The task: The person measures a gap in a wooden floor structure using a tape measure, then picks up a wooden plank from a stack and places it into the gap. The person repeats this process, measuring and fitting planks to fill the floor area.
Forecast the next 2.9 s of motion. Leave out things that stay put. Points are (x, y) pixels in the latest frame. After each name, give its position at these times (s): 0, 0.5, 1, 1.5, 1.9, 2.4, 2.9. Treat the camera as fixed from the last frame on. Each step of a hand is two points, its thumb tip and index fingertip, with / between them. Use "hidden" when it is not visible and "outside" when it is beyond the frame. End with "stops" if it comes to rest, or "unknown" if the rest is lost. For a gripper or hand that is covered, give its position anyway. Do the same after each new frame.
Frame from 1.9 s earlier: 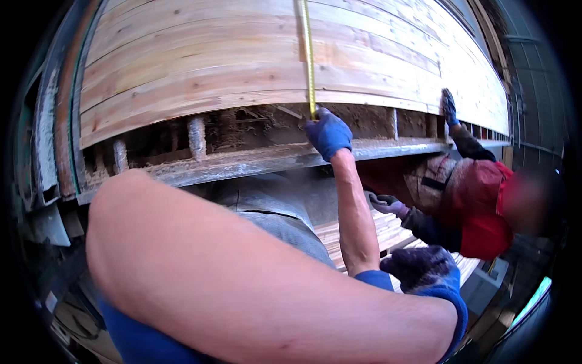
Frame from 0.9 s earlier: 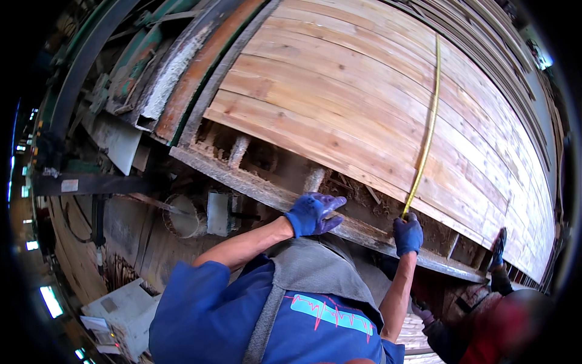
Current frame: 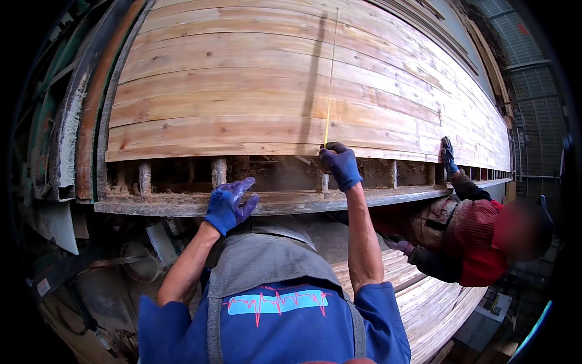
tape measure with yellow blade: (325, 150) (344, 200) (344, 210) (347, 207) (349, 211) (343, 206) (344, 209)
wide wooden plank with narrow edge strip: (359, 141) (359, 141) (359, 141) (359, 141) (350, 148) (362, 143) (328, 158)
left hand: (255, 198)/(252, 181) (255, 198)/(252, 182) (254, 199)/(252, 183) (256, 198)/(253, 182) (128, 131)/(113, 126) (122, 131)/(107, 133) (117, 151)/(106, 150)
right hand: (322, 149)/(321, 148) (339, 200)/(345, 190) (341, 207)/(345, 199) (341, 205)/(346, 197) (345, 209)/(349, 201) (339, 203)/(346, 198) (339, 204)/(347, 199)

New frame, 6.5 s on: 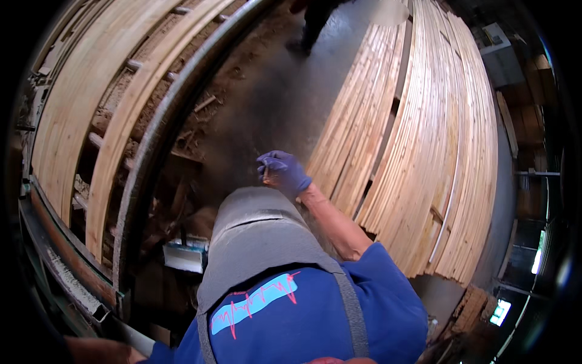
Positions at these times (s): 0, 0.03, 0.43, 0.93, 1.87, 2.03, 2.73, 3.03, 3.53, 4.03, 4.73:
tape measure with yellow blade: (267, 177) (275, 183) (323, 244) (320, 247) (319, 210) (311, 209) (303, 207) (305, 202) (308, 206) (324, 213) (314, 211)
bundle of long narrow wooden planks: hidden hidden hidden hidden (336, 151) (331, 151) (326, 157) (328, 154) (328, 158) (320, 156) (325, 162)
left hand: (69, 249)/(59, 233) (72, 242)/(62, 224) (241, 181)/(243, 167) (262, 221)/(260, 214) (262, 203)/(264, 195) (264, 200)/(266, 193) (255, 202)/(258, 193) (259, 199)/(260, 192) (315, 186)/(316, 195) (306, 195)/(302, 198) (302, 198)/(298, 202)
right hand: (267, 158)/(262, 160) (274, 164)/(269, 167) (324, 233)/(320, 232) (320, 235)/(318, 235) (314, 199)/(318, 204) (307, 198)/(312, 202) (302, 196)/(307, 202) (304, 193)/(307, 200) (306, 195)/(310, 203) (328, 205)/(333, 209) (313, 199)/(318, 205)

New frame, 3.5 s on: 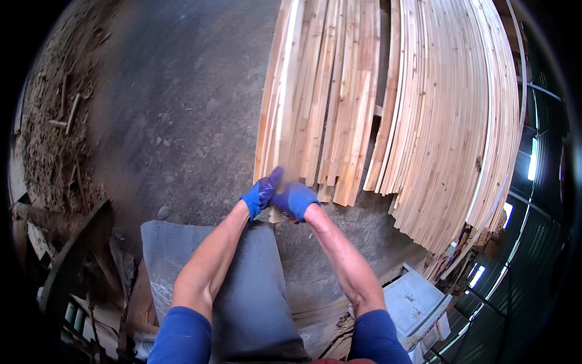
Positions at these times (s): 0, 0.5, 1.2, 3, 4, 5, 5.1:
tape measure with yellow blade: (280, 213) (313, 183) (296, 197) outside outside hidden hidden
bundle of long narrow wooden planks: (289, 96) (274, 94) (286, 99) hidden outside hidden hidden
left hand: (281, 168)/(288, 176) (272, 176)/(267, 179) (269, 178)/(265, 183) outside outside unknown
right hand: (269, 194)/(283, 202) (315, 169)/(325, 170) (288, 178)/(299, 180) outside unknown

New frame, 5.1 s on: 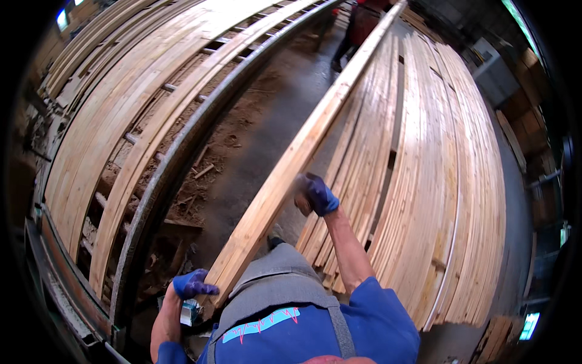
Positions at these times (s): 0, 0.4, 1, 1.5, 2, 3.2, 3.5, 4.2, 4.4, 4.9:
tape measure with yellow blade: (303, 203) (253, 196) (172, 154) (126, 188) (117, 188) (143, 196) (143, 191) (142, 191) (144, 190) (147, 186)
wide wooden plank with narrow edge strip: (171, 111) (171, 111) (171, 111) (171, 111) (171, 111) (154, 113) (157, 119) (130, 139) stops
bundle of long narrow wooden planks: (307, 141) (271, 115) (170, 102) (146, 90) (142, 97) (151, 121) (151, 125) (150, 127) (140, 146) (138, 156)
left hand: (218, 293)/(218, 286) (204, 268)/(179, 231) (116, 254)/(112, 231) (95, 233)/(95, 229) (93, 231)/(96, 231) (116, 239)/(116, 230) (121, 237)/(120, 229) (115, 222)/(115, 226) (115, 220)/(112, 222) (115, 216)/(114, 223)
right hand: (296, 176)/(292, 188) (241, 175)/(229, 161) (162, 138)/(162, 138) (117, 169)/(122, 176) (110, 169)/(116, 181) (138, 179)/(139, 187) (140, 176)/(142, 184) (138, 179)/(139, 186) (138, 179)/(142, 185) (142, 173)/(145, 176)

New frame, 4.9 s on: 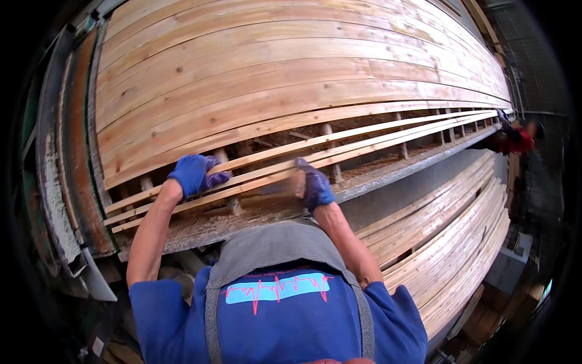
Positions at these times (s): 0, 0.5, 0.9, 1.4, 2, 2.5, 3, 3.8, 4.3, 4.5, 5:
tape measure with yellow blade: (298, 184) (293, 185) (288, 176) (292, 175) (330, 205) (331, 220) (343, 217) (319, 203) (307, 218) (321, 212) (377, 221)
bundle of long narrow wooden planks: (323, 152) (325, 149) (319, 142) (324, 137) (288, 151) (310, 143) (321, 137) stops
left hand: (227, 176)/(214, 173) (219, 166)/(211, 164) (242, 189)/(238, 166) (245, 203)/(245, 176) (245, 199)/(237, 175) (231, 180)/(218, 153) (250, 168)/(237, 146) (312, 199)/(302, 198) (304, 210)/(301, 210) (283, 195)/(285, 198) (247, 161)/(271, 175)
right hand: (302, 160)/(304, 170) (300, 156)/(296, 165) (299, 147)/(295, 156) (300, 148)/(296, 157) (316, 177)/(306, 181) (335, 231)/(322, 207) (340, 225)/(340, 212) (310, 207)/(312, 178) (306, 223)/(297, 191) (321, 218)/(314, 199) (373, 223)/(373, 210)

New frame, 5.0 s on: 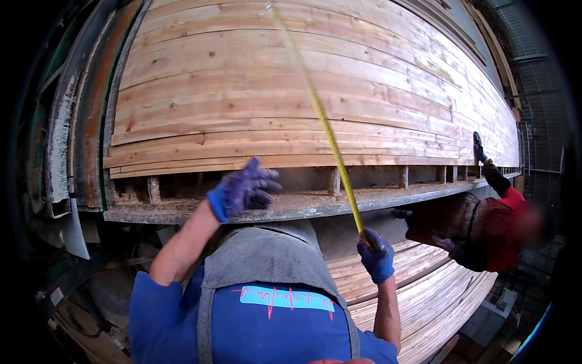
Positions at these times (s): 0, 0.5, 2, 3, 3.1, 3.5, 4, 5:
tape measure with yellow blade: (366, 241) (364, 177) (317, 183) (311, 185) stops
left hand: (252, 153)/(272, 174) (269, 162)/(278, 167) (266, 154)/(276, 160) (254, 155)/(271, 163) stops
right hand: (362, 243)/(364, 229) (356, 176)/(359, 166) (312, 180)/(319, 174) (306, 181)/(309, 174) (306, 182)/(309, 175) stops

